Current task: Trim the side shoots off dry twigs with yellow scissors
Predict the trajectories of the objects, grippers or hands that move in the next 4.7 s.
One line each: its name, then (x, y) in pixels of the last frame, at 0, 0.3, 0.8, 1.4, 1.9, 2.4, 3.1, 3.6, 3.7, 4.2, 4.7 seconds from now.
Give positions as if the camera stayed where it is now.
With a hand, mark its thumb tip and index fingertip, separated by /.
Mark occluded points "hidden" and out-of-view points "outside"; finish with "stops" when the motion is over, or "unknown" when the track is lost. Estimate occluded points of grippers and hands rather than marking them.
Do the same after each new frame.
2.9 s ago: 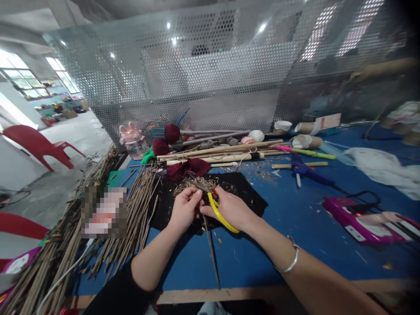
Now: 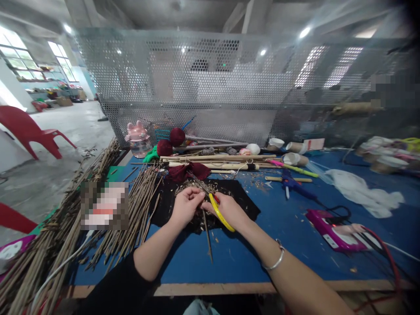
left hand: (205, 193)/(202, 195) (205, 191)/(206, 192) (206, 192)/(208, 196) (209, 195)/(211, 201) (206, 193)/(209, 196) (206, 193)/(209, 197) (205, 192)/(206, 195) stops

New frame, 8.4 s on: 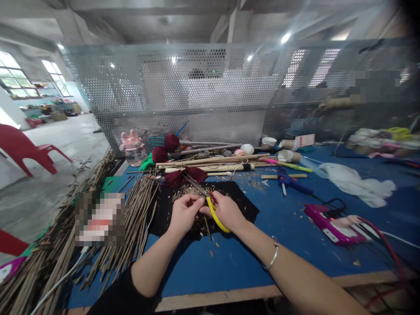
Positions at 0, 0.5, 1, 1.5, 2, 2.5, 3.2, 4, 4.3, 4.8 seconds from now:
dry brown twig: (206, 220) (205, 221) (204, 221) (202, 219) (203, 221) (207, 218) (205, 215) (203, 216) (203, 215) (201, 212)

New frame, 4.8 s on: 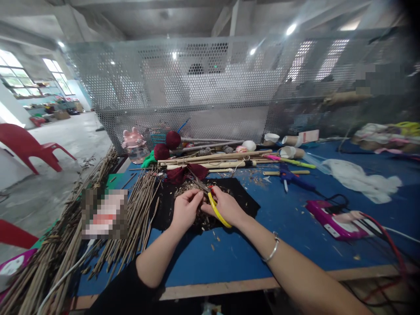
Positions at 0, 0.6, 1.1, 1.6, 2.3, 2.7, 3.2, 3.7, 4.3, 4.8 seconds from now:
dry brown twig: (203, 207) (202, 204) (201, 204) (202, 206) (202, 206) (202, 203) (203, 202) (202, 200) stops
right hand: (203, 207)/(210, 198) (204, 204)/(213, 199) (203, 207)/(211, 195) (201, 203)/(210, 196) (203, 200)/(211, 201) (203, 206)/(210, 196) (202, 206)/(210, 197) (204, 200)/(213, 201) (204, 204)/(211, 201) (205, 197)/(214, 201)

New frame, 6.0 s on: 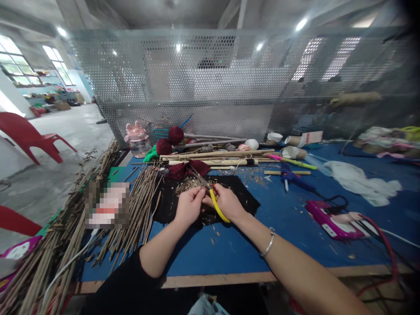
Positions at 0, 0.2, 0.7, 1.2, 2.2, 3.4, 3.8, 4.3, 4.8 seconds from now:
yellow-handled scissors: (212, 193) (212, 192) (209, 192) (208, 184) (208, 188) (208, 189) (207, 189) (207, 187) (207, 186)
dry brown twig: (204, 193) (204, 193) (204, 189) (201, 183) (200, 186) (200, 186) (199, 186) (198, 185) (195, 181)
left hand: (207, 190)/(211, 195) (206, 190)/(209, 191) (205, 189)/(206, 191) (202, 180)/(206, 178) (199, 185)/(203, 181) (201, 186)/(205, 181) (200, 185)/(204, 181) (199, 184)/(202, 182) (195, 181)/(198, 177)
right hand: (204, 199)/(213, 196) (205, 196)/(214, 196) (202, 200)/(210, 191) (200, 192)/(208, 181) (200, 192)/(209, 191) (199, 197)/(208, 187) (198, 195)/(208, 189) (201, 191)/(209, 190) (200, 191)/(209, 190)

